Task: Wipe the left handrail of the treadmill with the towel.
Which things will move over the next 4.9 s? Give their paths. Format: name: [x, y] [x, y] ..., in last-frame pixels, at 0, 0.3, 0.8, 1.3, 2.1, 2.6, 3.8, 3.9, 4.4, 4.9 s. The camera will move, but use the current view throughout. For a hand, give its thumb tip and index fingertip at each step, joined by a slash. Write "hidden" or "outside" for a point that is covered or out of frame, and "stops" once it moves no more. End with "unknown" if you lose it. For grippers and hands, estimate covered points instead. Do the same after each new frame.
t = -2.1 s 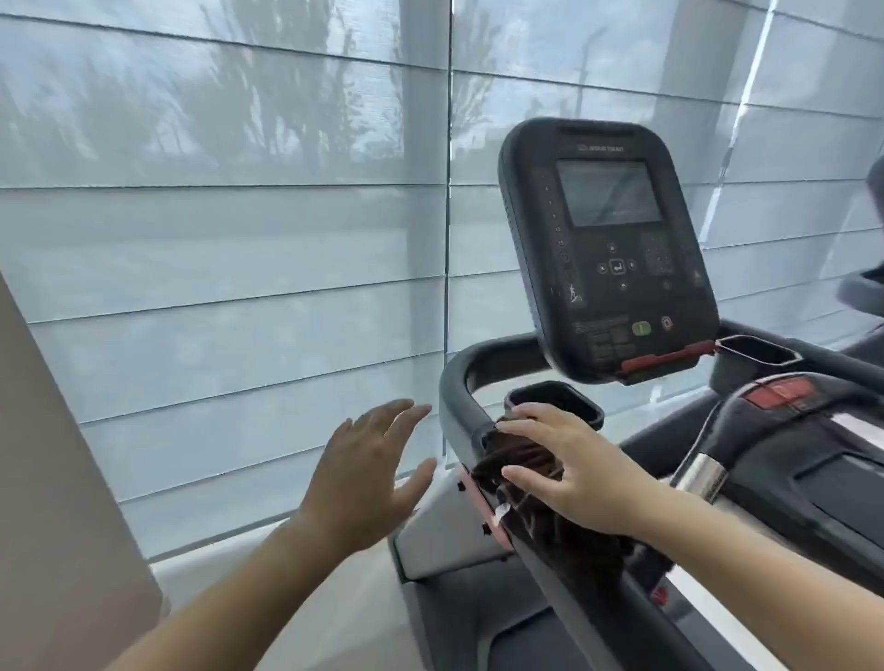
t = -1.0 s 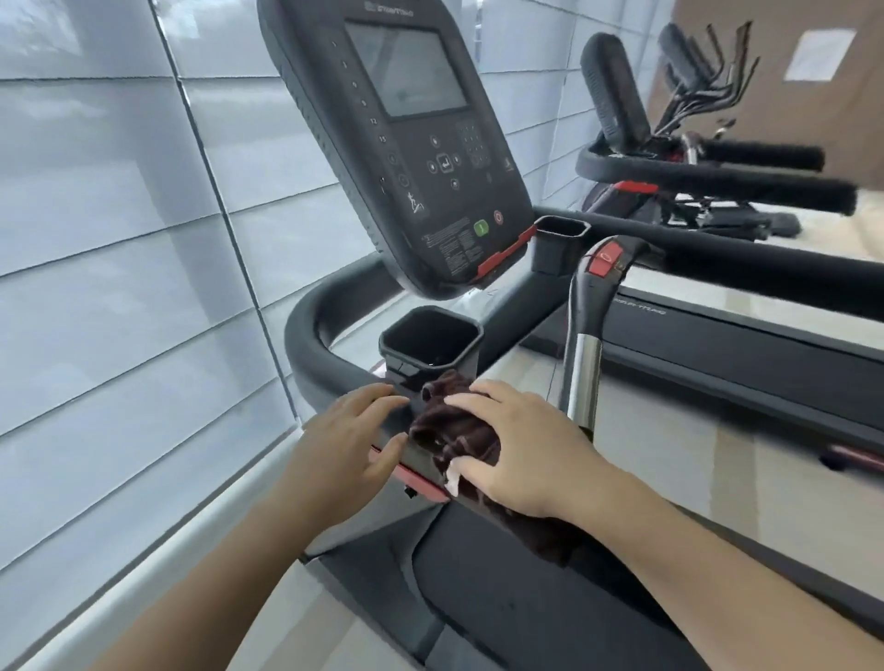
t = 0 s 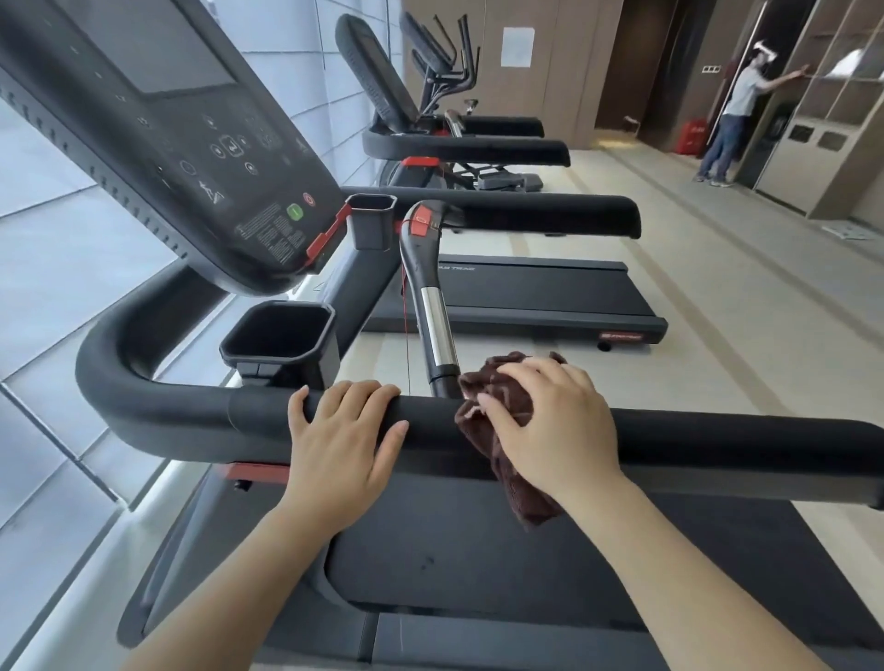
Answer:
dark brown towel: [504, 429] [498, 425] [639, 437] [744, 455] [742, 449] [855, 451] outside outside [756, 291] [762, 222]
left hand: [398, 420]/[391, 399] [402, 417]/[400, 397] [542, 430]/[534, 402] [616, 426]/[596, 407] [624, 428]/[592, 408] [697, 437]/[657, 407] [724, 424]/[685, 399] [723, 407]/[686, 391] [711, 333]/[687, 335] [749, 249]/[725, 254]
right hand: [482, 396]/[498, 370] [481, 427]/[488, 391] [627, 442]/[630, 403] [731, 447]/[700, 397] [723, 442]/[682, 393] [854, 449]/[776, 404] outside/[835, 394] [871, 412]/[838, 389] [758, 292]/[721, 276] [766, 220]/[727, 205]

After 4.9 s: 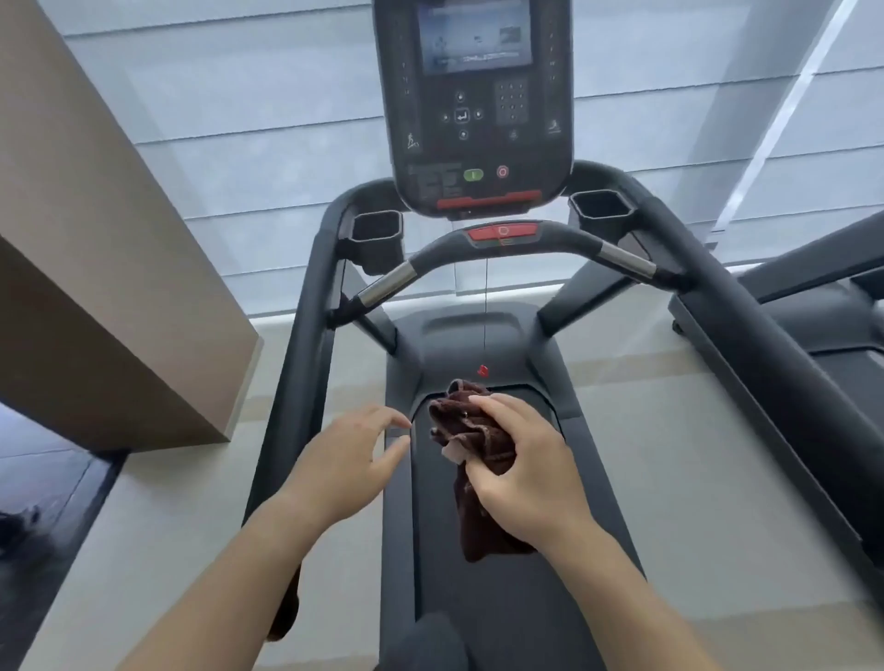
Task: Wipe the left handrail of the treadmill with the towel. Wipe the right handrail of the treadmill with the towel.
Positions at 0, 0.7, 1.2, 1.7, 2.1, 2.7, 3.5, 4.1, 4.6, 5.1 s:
dark brown towel: [477, 463] [358, 276] [364, 279] [375, 265] [436, 240] [462, 231] [526, 224] [529, 230] [585, 245] [594, 241]
left hand: [408, 430]/[414, 417] [320, 283]/[323, 278] [330, 302]/[322, 281] [331, 304]/[324, 284] [402, 264]/[401, 251] [444, 248]/[441, 236] [491, 233]/[490, 224] [495, 230]/[493, 222] [552, 226]/[553, 218] [564, 224]/[564, 224]
right hand: [461, 454]/[464, 398] [357, 285]/[352, 256] [372, 302]/[362, 280] [377, 279]/[373, 262] [435, 250]/[437, 228] [458, 225]/[464, 212] [521, 229]/[531, 212] [525, 216]/[532, 200] [588, 234]/[598, 224] [583, 224]/[589, 222]

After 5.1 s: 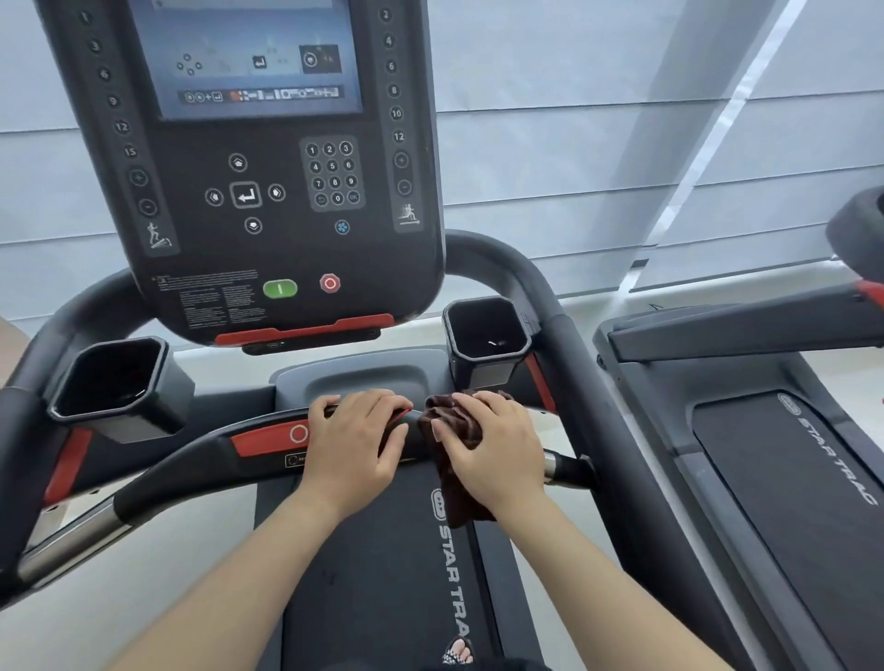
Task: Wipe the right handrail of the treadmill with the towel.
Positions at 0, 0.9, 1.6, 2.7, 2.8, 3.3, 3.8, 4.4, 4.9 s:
dark brown towel: [456, 445] [509, 458] [488, 451] [575, 372] [573, 374] [590, 409] [648, 526] outside outside
left hand: [402, 426]/[409, 413] [435, 417]/[440, 423] [437, 418]/[441, 422] [520, 353]/[519, 344] [520, 356]/[519, 345] [506, 386]/[511, 350] [581, 452]/[610, 420] [648, 596]/[677, 532] [657, 667]/[685, 598]
right hand: [437, 421]/[452, 399] [510, 446]/[518, 424] [483, 424]/[490, 411] [567, 371]/[574, 347] [564, 384]/[577, 354] [587, 403]/[613, 378] [639, 529]/[670, 497] outside/[777, 662] outside/[774, 669]

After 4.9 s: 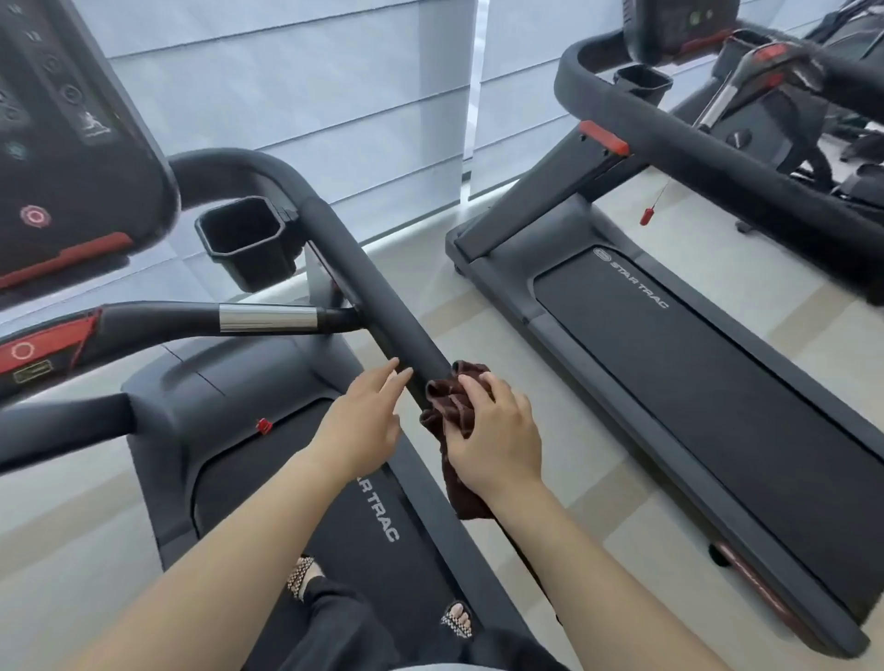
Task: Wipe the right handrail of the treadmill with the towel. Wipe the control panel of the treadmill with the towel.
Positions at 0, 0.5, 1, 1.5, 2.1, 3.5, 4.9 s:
dark brown towel: [454, 429] [402, 360] [353, 293] [324, 245] [261, 226] [223, 225] [217, 241]
left hand: [394, 411]/[408, 359] [269, 326]/[277, 306] [225, 288]/[226, 299] [218, 272]/[225, 271] [194, 263]/[194, 252] [161, 258]/[153, 218] [150, 258]/[133, 201]
right hand: [447, 417]/[462, 375] [395, 357]/[408, 318] [349, 296]/[358, 260] [320, 239]/[326, 215] [257, 223]/[251, 199] [215, 207]/[191, 192] [216, 238]/[196, 227]

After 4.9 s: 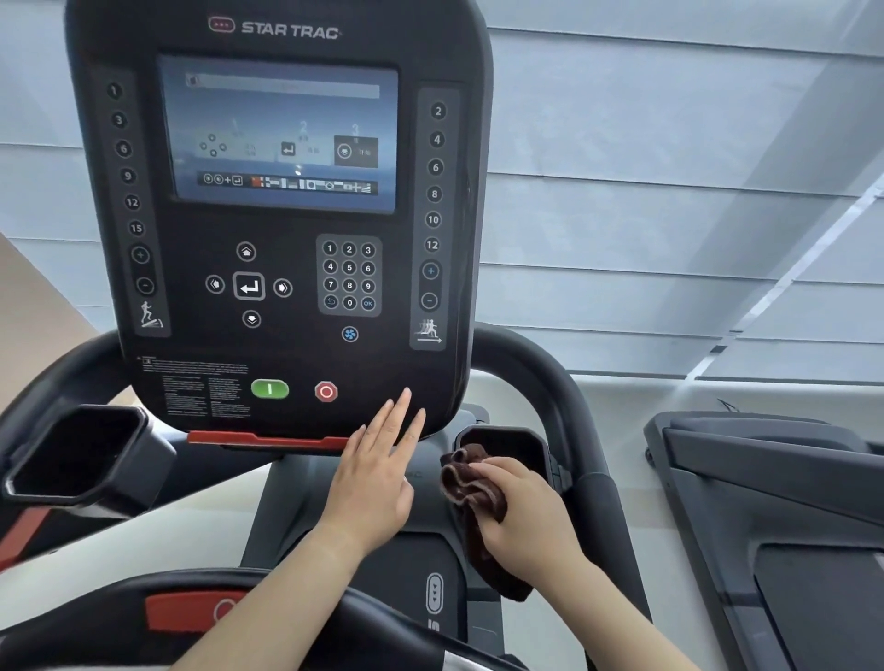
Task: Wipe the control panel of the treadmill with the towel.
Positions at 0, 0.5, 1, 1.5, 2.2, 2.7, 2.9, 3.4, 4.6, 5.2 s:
dark brown towel: [477, 505] [489, 517] [490, 515] [341, 473] outside [39, 439] [23, 425] [37, 426] [57, 447] [65, 447]
left hand: [398, 478]/[418, 410] [399, 478]/[419, 411] [396, 479]/[415, 410] [258, 477]/[256, 406] outside outside outside stops
right hand: [478, 503]/[462, 466] [497, 532]/[480, 485] [489, 512]/[475, 464] [343, 457]/[323, 417] outside [59, 448]/[25, 423] [38, 421]/[15, 398] [9, 421]/[35, 402] [59, 424]/[63, 399] [42, 486]/[64, 429]

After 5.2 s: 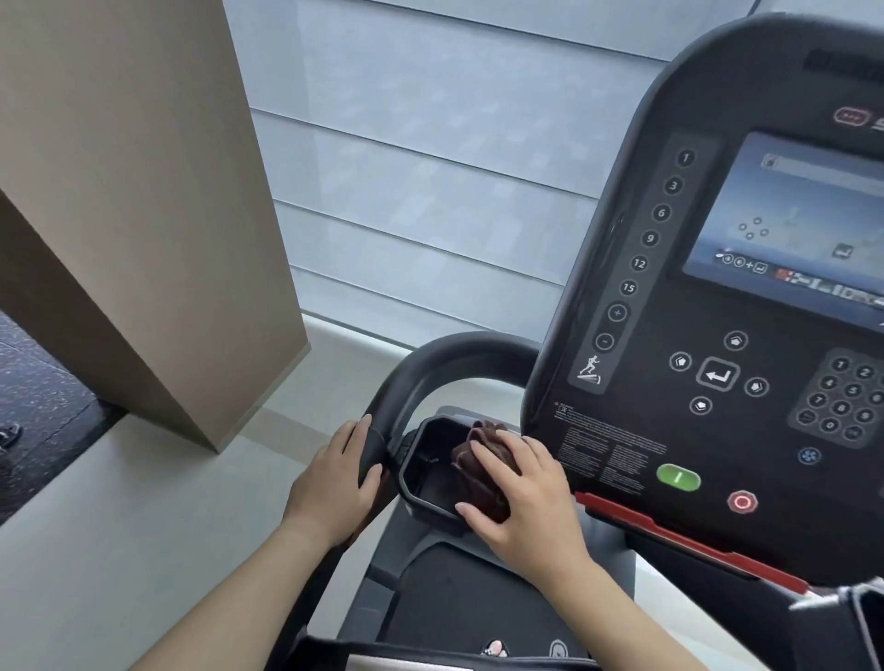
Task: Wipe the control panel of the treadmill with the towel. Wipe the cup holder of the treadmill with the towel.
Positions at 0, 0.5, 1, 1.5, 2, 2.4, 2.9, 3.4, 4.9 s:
dark brown towel: [478, 470] [466, 475] [445, 430] [421, 452] [459, 504] [449, 524] [621, 611] outside hidden
left hand: [377, 460]/[366, 411] [377, 461]/[366, 413] [377, 461]/[366, 413] [369, 453]/[364, 413] [346, 473]/[340, 438] [350, 495]/[335, 450] [521, 568]/[512, 498] outside unknown
right hand: [461, 506]/[473, 451] [443, 495]/[450, 450] [441, 417]/[445, 386] [409, 436]/[409, 410] [458, 499]/[458, 466] [441, 523]/[437, 484] [624, 609]/[631, 555] outside unknown

